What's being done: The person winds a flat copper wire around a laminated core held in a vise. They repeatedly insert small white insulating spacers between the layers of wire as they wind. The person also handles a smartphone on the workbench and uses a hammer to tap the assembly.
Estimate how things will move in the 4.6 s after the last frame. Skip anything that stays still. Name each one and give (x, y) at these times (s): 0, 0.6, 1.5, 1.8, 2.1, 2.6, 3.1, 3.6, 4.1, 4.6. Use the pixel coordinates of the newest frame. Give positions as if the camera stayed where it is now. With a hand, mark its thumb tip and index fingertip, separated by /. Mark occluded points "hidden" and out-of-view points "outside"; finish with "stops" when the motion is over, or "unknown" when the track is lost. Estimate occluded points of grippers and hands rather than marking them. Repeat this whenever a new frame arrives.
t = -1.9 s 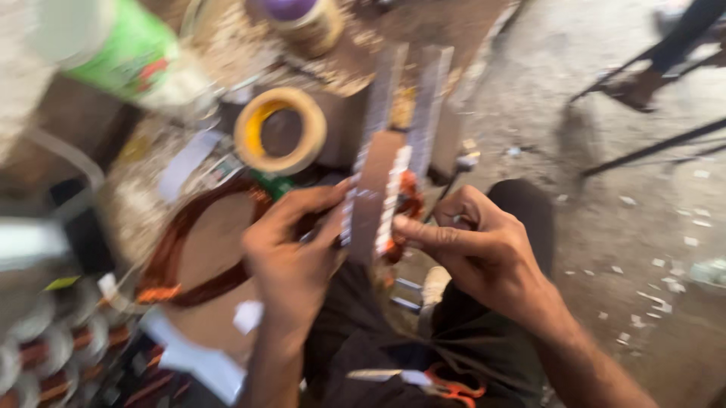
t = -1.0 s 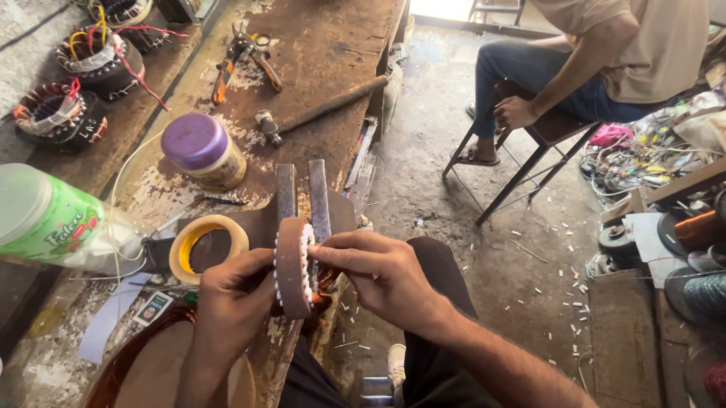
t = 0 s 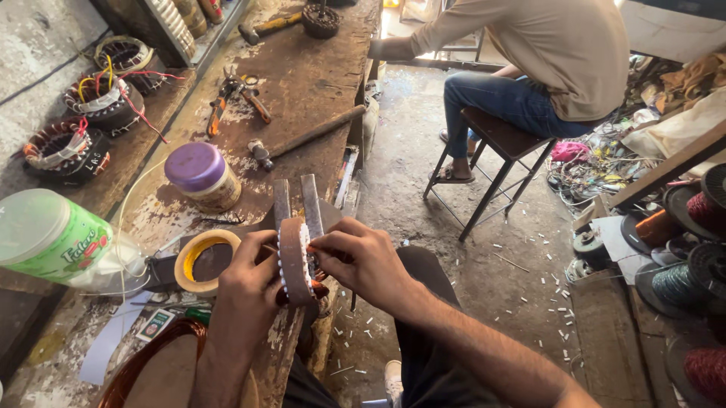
left hand: (292, 273)/(291, 245) (293, 273)/(291, 246) (286, 269)/(272, 246) (272, 264)/(271, 249) (285, 263)/(280, 245) (272, 249)/(266, 242) (279, 248)/(272, 228) (285, 219)/(281, 209) stops
right hand: (320, 256)/(314, 243) (320, 258)/(315, 244) (315, 260)/(306, 249) (318, 250)/(307, 240) (314, 256)/(302, 247) (311, 258)/(312, 243) (320, 248)/(318, 239) (647, 32)/(600, 55) (691, 24)/(621, 57) (664, 43)/(605, 70)

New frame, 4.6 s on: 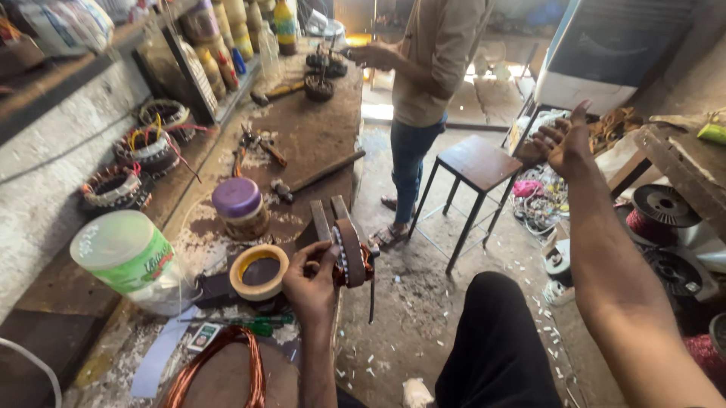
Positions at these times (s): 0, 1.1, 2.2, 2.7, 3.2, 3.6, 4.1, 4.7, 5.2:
right hand: (590, 99)/(555, 120) (485, 174)/(470, 189) (421, 363)/(428, 360) unknown

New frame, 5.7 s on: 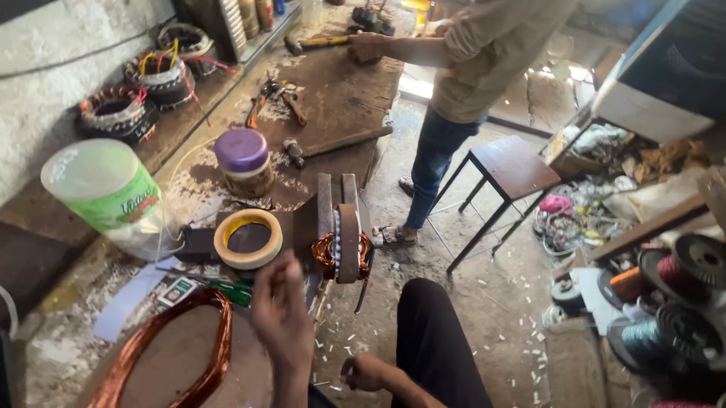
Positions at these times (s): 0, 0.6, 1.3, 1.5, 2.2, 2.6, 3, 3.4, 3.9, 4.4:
round laminated stator core with white insulation and copper windings: (345, 244) (345, 244) (345, 244) (345, 244) (345, 244) (345, 244) (345, 244) (345, 244) (345, 244) (279, 270)
small white insulating paper piece: hidden hidden outside outside (333, 364) (324, 359) (323, 315) (308, 248) (301, 250) hidden
left hand: (299, 278)/(294, 268) (337, 393)/(334, 391) (348, 384)/(339, 372) (353, 394)/(344, 381) (323, 373)/(318, 358) (315, 362)/(312, 353) (264, 327)/(265, 325) (272, 255)/(256, 240) (274, 255)/(267, 246) (263, 260)/(255, 250)
right hand: (345, 383)/(342, 381) outside outside outside (338, 374)/(331, 356) (337, 362)/(329, 350) (337, 306)/(330, 305) (316, 255)/(316, 245) (309, 249)/(311, 243) (347, 274)/(336, 282)

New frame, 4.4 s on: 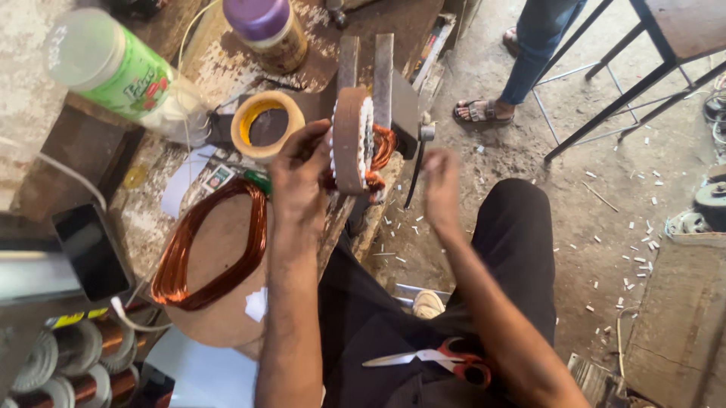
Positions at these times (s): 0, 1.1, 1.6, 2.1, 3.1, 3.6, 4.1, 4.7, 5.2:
round laminated stator core with white insulation and copper windings: (354, 141) (368, 167) (371, 119) (343, 152) (340, 158) (347, 147) (355, 153) (340, 160) (352, 134)
metal vise handle: (416, 170) (445, 145) (466, 114) (452, 129) (435, 180) (433, 180) (427, 188) (415, 183) (419, 193)
left hand: (329, 133)/(322, 116) (359, 206)/(352, 171) (335, 121)/(345, 151) (279, 132)/(319, 137) (305, 144)/(324, 174) (311, 118)/(325, 165) (321, 130)/(347, 150) (308, 149)/(339, 153) (316, 172)/(288, 133)
right hand: (440, 153)/(427, 157) (436, 119)/(443, 121) (431, 184)/(452, 138) (405, 162)/(434, 131) (432, 172)/(415, 175) (431, 178)/(414, 175) (429, 191)/(414, 207) (424, 191)/(406, 231) (397, 189)/(392, 155)

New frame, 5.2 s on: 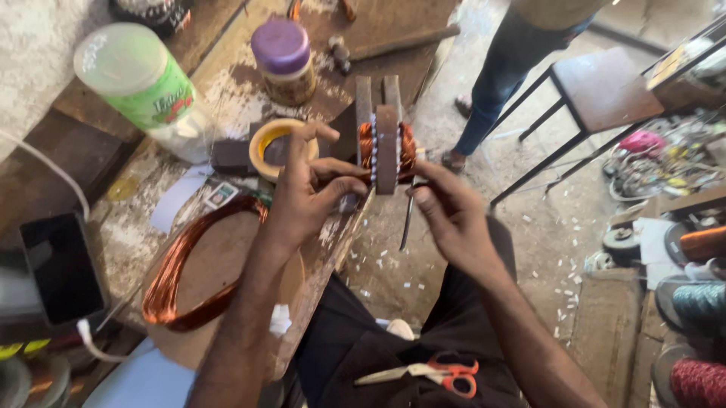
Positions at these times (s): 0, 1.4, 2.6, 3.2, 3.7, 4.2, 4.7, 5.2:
loop of copper wire: (206, 263) (206, 263) (206, 263) (206, 263) (222, 258) (210, 263) (310, 281) (313, 249)
left hand: (350, 176)/(328, 142) (393, 194)/(330, 152) (359, 187)/(329, 182) (231, 245)/(226, 237) (187, 229)/(176, 229) (187, 284)/(165, 268) (178, 170)/(195, 166) (185, 145)/(198, 151)
right hand: (416, 194)/(410, 167) (395, 206)/(409, 173) (393, 183)/(399, 167) (450, 201)/(447, 189) (346, 295)/(344, 290) (249, 254)/(216, 232) (416, 361)/(422, 348) (431, 292)/(429, 285)

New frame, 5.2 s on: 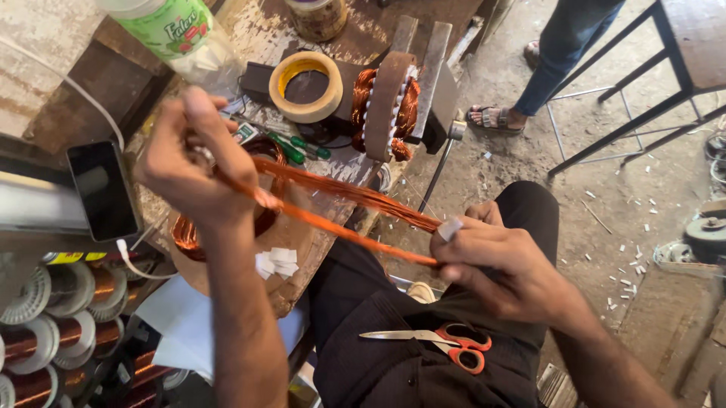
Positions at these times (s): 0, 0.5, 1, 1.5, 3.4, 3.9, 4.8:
loop of copper wire: (335, 212) (384, 242) (410, 219) (437, 193) (397, 187) (429, 168) (462, 176)
small white insulating paper piece: (449, 229) (494, 217) (514, 208) hidden hidden hidden (454, 198)
left hand: (196, 97)/(215, 103) (311, 319)/(284, 181) (463, 209)/(472, 197) (390, 218)/(419, 231) (352, 193)/(355, 206) (403, 203)/(400, 215) (389, 177)/(401, 213)
right hand: (442, 275)/(441, 267) (502, 287)/(481, 272) (479, 321)/(473, 265) (477, 143)/(480, 140) (450, 186)/(441, 171) (478, 151)/(491, 146) (413, 222)/(471, 171)

